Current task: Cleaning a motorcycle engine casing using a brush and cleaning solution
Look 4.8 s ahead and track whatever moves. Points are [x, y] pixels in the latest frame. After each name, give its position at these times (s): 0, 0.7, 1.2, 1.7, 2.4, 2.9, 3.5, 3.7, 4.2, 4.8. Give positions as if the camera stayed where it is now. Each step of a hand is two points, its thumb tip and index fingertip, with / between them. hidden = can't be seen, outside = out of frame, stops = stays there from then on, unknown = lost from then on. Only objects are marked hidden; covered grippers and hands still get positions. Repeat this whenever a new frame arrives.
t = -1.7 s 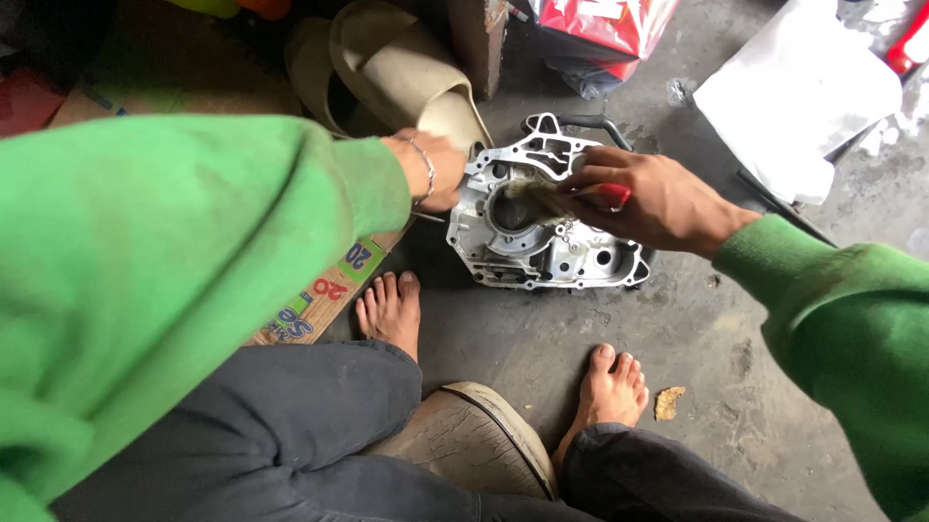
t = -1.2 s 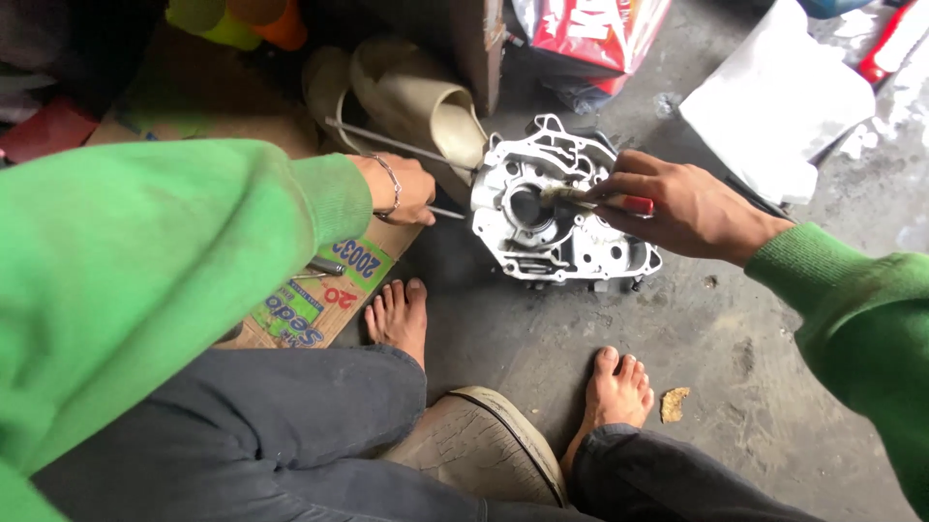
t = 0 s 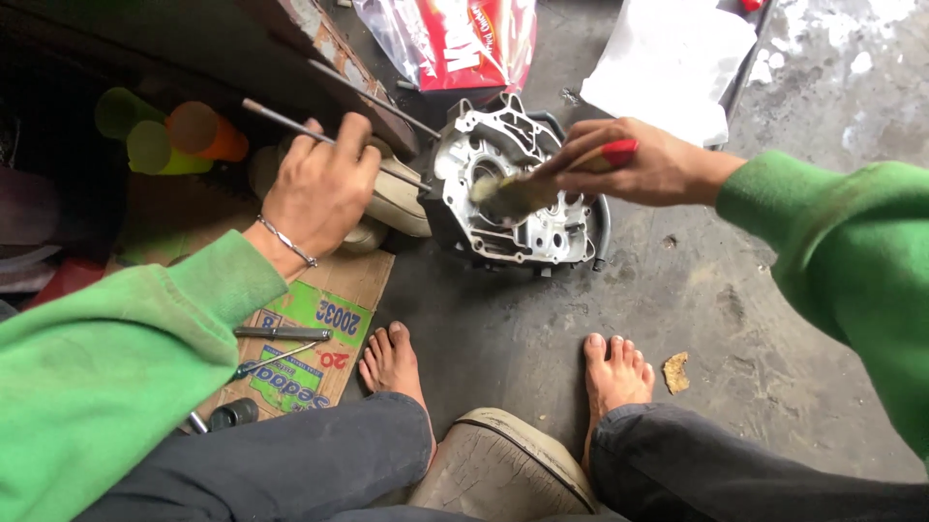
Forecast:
silver engine casing with long studs: [508, 188] [492, 196] [505, 196] [531, 186] [546, 186] [503, 191] [492, 194] stops
paintbrush with red-tipped handle: [552, 177] [598, 165] [590, 199] [617, 195] [608, 209] [581, 195] [539, 177] [512, 161] [501, 173] [492, 183]
left hand: [364, 151]/[359, 165] [329, 181]/[301, 166] [357, 183]/[342, 199] [499, 99]/[443, 91] [541, 180]/[508, 124] [465, 210]/[427, 166] [435, 211]/[422, 161] [443, 205]/[421, 159] [431, 204]/[426, 167] [435, 206]/[415, 163]
right hand: [564, 181]/[551, 173] [601, 165]/[594, 160] [587, 197]/[589, 193] [606, 188]/[599, 191] [597, 204]/[596, 212] [575, 205]/[580, 200] [546, 181]/[539, 182] [526, 162]/[510, 160] [510, 180]/[499, 183] [505, 199]/[483, 193]

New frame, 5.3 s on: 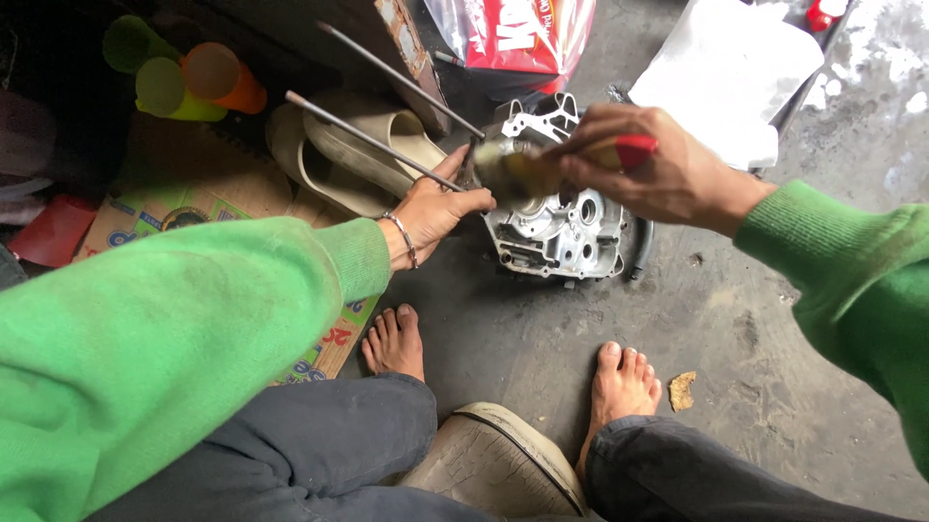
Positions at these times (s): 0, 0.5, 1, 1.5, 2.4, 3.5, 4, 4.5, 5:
paintbrush with red-tipped handle: [560, 164] [556, 119] [549, 165] [544, 134] [556, 226] [579, 217] [590, 213] [626, 253] [613, 258]
left hand: [495, 201]/[467, 145] [506, 193]/[483, 135] [498, 191]/[476, 137] [510, 193]/[482, 136] [494, 213]/[469, 152] [485, 218]/[477, 156] stops
right hand: [568, 171]/[553, 164] [550, 114]/[552, 109] [542, 179]/[536, 172] [540, 136]/[546, 139] [573, 250]/[546, 243] [601, 236]/[561, 219] [610, 230]/[576, 214] [640, 268]/[619, 267] [624, 266]/[605, 267]

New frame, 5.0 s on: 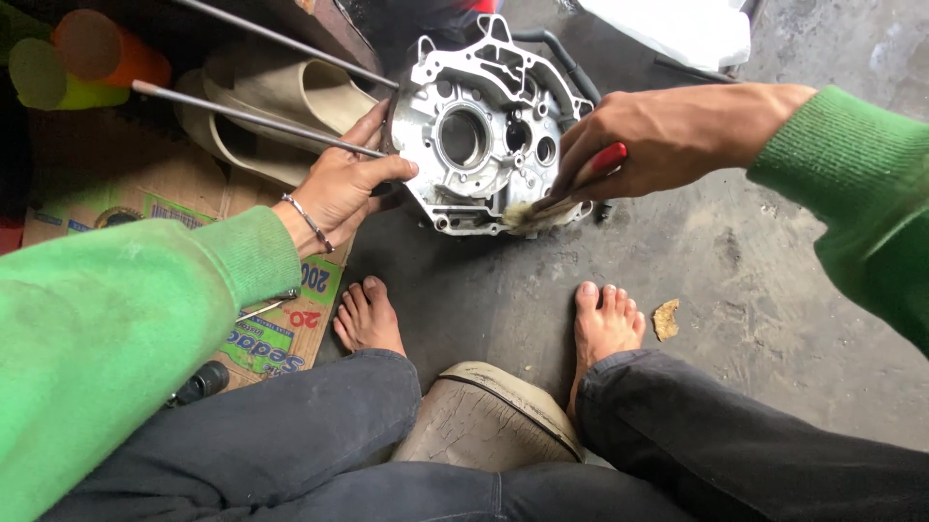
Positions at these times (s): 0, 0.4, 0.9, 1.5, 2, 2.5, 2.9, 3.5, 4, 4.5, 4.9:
paintbrush with red-tipped handle: [566, 191] [574, 199] [586, 177] [526, 158] [538, 142] [545, 126] [491, 130] [495, 119] [533, 142] [586, 106] [621, 155]
left hand: [416, 169]/[405, 97] [417, 166]/[402, 96] [419, 167]/[402, 93] [414, 168]/[404, 96] [417, 168]/[405, 96] [412, 162]/[407, 99] [413, 169]/[402, 98] [397, 127]/[400, 98] [380, 136]/[395, 110] [385, 145]/[393, 109] [382, 145]/[393, 104]
right hand: [577, 199]/[559, 202] [589, 217]/[573, 215] [590, 189]/[582, 187] [553, 176]/[520, 172] [561, 157]/[523, 155] [563, 144]/[535, 139] [497, 150]/[476, 139] [500, 123]/[479, 114] [562, 150]/[530, 140] [601, 125]/[567, 112] [614, 160]/[613, 158]

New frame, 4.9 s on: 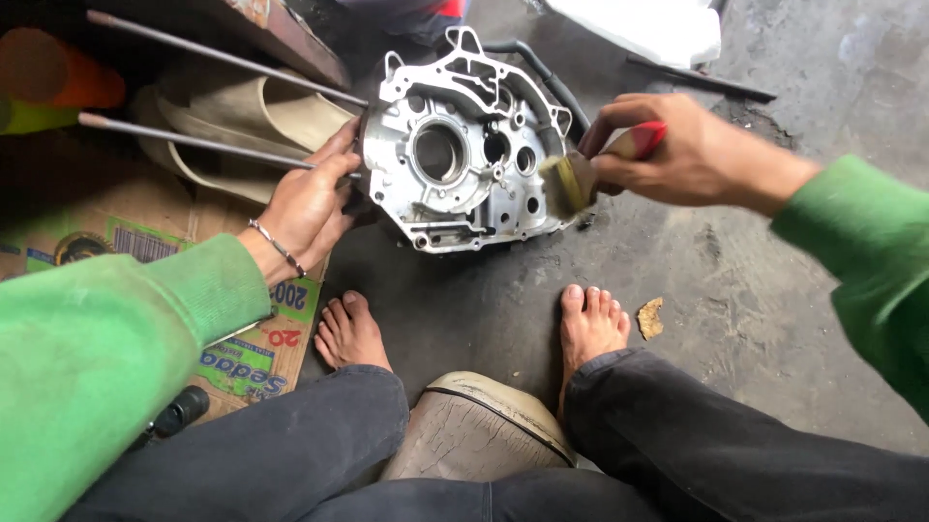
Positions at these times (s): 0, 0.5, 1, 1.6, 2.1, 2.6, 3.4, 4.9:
paintbrush with red-tipped handle: [602, 164] [569, 225] [577, 175] [564, 108] [572, 86] [590, 130] [580, 158] [622, 182]
left hand: [356, 160]/[366, 116] [362, 164]/[360, 124] [363, 176]/[361, 130] stops
right hand: [595, 169]/[594, 166] [573, 260]/[566, 235] [581, 204]/[578, 180] [571, 126]/[550, 110] [575, 113]/[563, 92] [587, 151]/[595, 135] [569, 172]/[573, 165] [628, 181]/[619, 179]

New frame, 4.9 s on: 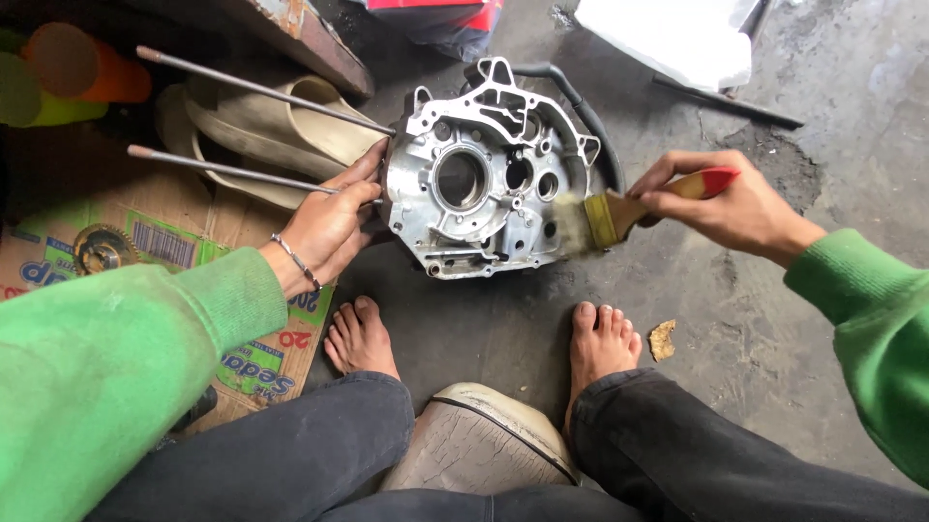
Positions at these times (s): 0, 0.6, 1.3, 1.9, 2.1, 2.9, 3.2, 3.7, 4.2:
paintbrush with red-tipped handle: [642, 204] [633, 189] [629, 154] [597, 168] [612, 151] [614, 155] [609, 159] [605, 132] [599, 143]
right hand: [648, 204]/[638, 202] [634, 193]/[626, 188] [628, 159]/[626, 152] [604, 172]/[598, 171] [614, 157]/[608, 152] [615, 150]/[616, 153] [606, 148]/[610, 153] [596, 135]/[586, 127] [600, 168]/[576, 156]

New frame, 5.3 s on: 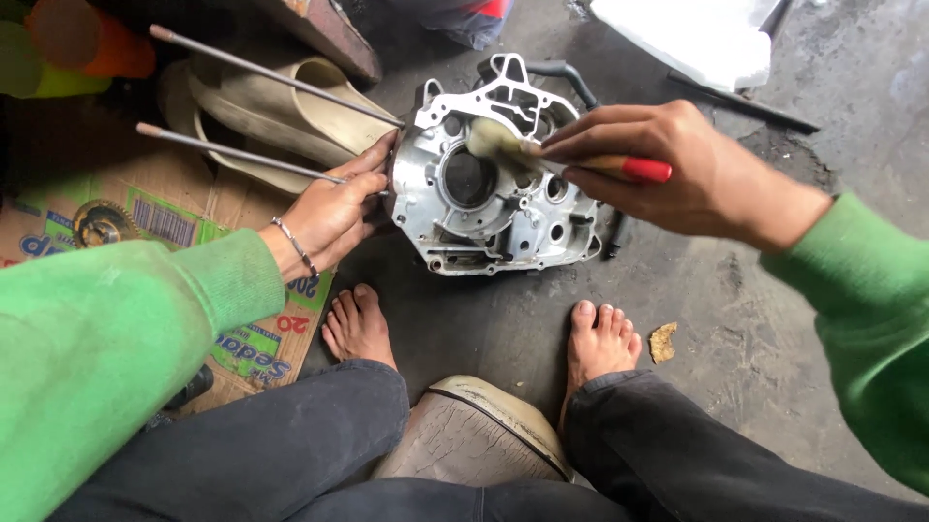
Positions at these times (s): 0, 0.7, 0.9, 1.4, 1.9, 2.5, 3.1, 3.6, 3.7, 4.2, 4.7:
silver engine casing with long studs: [493, 174] [497, 175] [496, 178] [500, 180] [512, 165] [567, 216] [561, 169] [579, 120] [582, 113] [600, 125] [609, 124]
paintbrush with red-tipped handle: [569, 158] [567, 170] [598, 180] [626, 201] [655, 204] [715, 224] [746, 226] [742, 229] [714, 222] [669, 255] [682, 250]
left hand: [386, 182]/[399, 135] [386, 183]/[400, 134] [386, 188]/[400, 139] [388, 186]/[402, 139] [420, 152]/[429, 101] [576, 145]/[579, 123] [586, 90]/[546, 26] [639, 19]/[573, 67] [589, 57]/[567, 36] [593, 160]/[548, 19] [562, 204]/[546, 30]
right hand: [565, 186]/[545, 164] [566, 186]/[556, 173] [601, 193]/[584, 191] [632, 215]/[611, 211] [659, 211]/[636, 195] [698, 220]/[680, 208] [781, 248]/[766, 221] [774, 253]/[762, 225] [736, 248]/[716, 210] [669, 273]/[657, 250] [689, 275]/[673, 249]

